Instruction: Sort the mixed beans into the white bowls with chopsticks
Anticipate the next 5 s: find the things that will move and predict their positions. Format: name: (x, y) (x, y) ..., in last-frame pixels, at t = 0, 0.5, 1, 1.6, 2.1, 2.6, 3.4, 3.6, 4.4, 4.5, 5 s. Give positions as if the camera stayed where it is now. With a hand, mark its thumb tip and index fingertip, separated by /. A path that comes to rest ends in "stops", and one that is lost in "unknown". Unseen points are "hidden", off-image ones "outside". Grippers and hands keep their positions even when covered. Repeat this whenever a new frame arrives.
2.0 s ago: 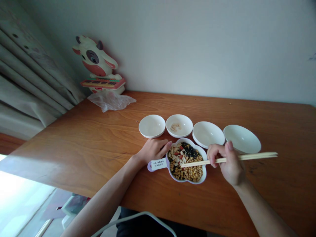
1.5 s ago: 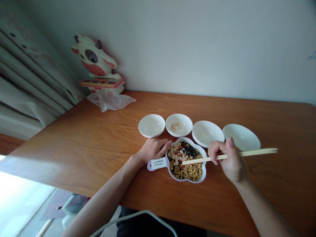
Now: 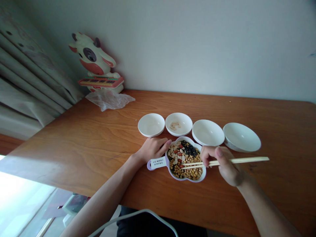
pair of wooden chopsticks: (225, 163) (223, 160) (220, 159) (223, 157) (252, 152) (236, 136) (235, 143) (228, 149) (224, 152) stops
red-skinned peanut: (180, 162) (180, 162) (178, 164) (180, 163) (194, 139) (188, 124) (179, 124) stops
right hand: (218, 150)/(209, 169) (226, 146)/(206, 166) (226, 143)/(206, 164) (221, 140)/(208, 163) (269, 136)/(235, 149) (248, 120)/(218, 130) (239, 125)/(216, 146) (228, 131)/(213, 158) (226, 135)/(210, 159) (224, 138)/(210, 160) (217, 137)/(210, 161)

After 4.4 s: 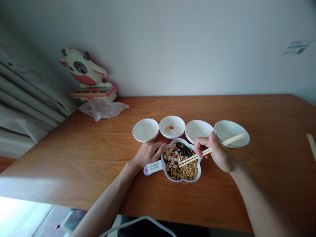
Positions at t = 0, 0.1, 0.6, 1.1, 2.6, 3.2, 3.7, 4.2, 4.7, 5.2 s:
pair of wooden chopsticks: (212, 149) (213, 151) (211, 151) (235, 146) (219, 145) (208, 155) (208, 153) (219, 147) (228, 140) (209, 108)
pale peanut half: hidden hidden (179, 166) (183, 132) hidden hidden hidden hidden hidden hidden
pale peanut half: hidden hidden hidden hidden hidden hidden (176, 168) (174, 155) (178, 137) (172, 122)
right hand: (211, 134)/(201, 158) (210, 137)/(202, 159) (204, 136)/(201, 159) (244, 129)/(213, 142) (222, 130)/(202, 147) (206, 142)/(197, 164) (207, 138)/(198, 162) (225, 130)/(205, 153) (240, 123)/(211, 139) (209, 90)/(195, 116)

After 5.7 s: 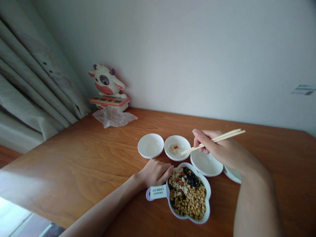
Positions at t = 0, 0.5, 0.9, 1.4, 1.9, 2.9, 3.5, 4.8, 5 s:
pair of wooden chopsticks: (213, 141) (200, 148) (205, 158) (232, 203) (224, 223) (224, 214) (226, 212) (229, 217) (225, 211)
right hand: (197, 134)/(198, 148) (186, 138)/(199, 158) (189, 150)/(198, 168) (228, 182)/(209, 188) (230, 209)/(211, 208) (225, 198)/(209, 207) (228, 195)/(212, 206) (232, 199)/(213, 206) (233, 200)/(214, 206)

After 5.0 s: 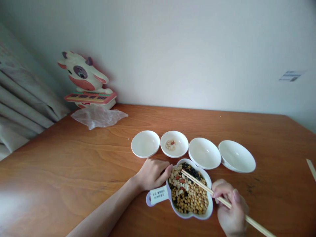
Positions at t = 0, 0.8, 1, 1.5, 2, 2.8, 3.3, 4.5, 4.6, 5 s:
pair of wooden chopsticks: (229, 205) (236, 213) (237, 215) (235, 215) (234, 221) (237, 208) (239, 210) (241, 227) (241, 228) (238, 205)
right hand: (236, 193)/(217, 201) (237, 196)/(217, 201) (238, 198)/(219, 202) (249, 203)/(218, 204) (246, 210)/(217, 210) (252, 196)/(222, 199) (255, 198)/(224, 200) (248, 213)/(221, 211) (247, 214)/(220, 212) (244, 193)/(217, 195)

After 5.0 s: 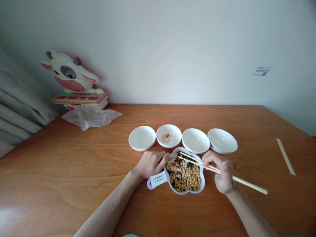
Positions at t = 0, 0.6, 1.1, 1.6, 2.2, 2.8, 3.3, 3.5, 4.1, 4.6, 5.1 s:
pair of wooden chopsticks: (223, 173) (211, 162) (205, 160) (201, 148) (217, 151) (206, 157) (220, 151) (217, 148) (217, 145) (216, 145) (216, 149)
pale peanut half: hidden hidden hidden (171, 160) (176, 140) hidden hidden hidden hidden hidden hidden
right hand: (226, 162)/(207, 170) (212, 153)/(198, 165) (199, 148)/(193, 163) (198, 133)/(193, 153) (226, 139)/(204, 149) (209, 149)/(194, 153) (225, 134)/(208, 154) (219, 131)/(208, 153) (223, 129)/(209, 150) (215, 131)/(206, 151) (219, 133)/(206, 154)

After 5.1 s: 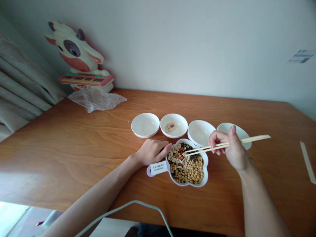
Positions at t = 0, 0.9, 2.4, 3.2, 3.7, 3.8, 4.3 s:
pair of wooden chopsticks: (228, 145) (225, 148) (227, 149) (216, 152) (219, 151) (221, 151) (212, 153)
right hand: (235, 127)/(214, 149) (220, 132)/(209, 152) (234, 133)/(209, 143) (219, 137)/(202, 156) (220, 135)/(205, 155) (225, 134)/(206, 154) (220, 139)/(198, 156)

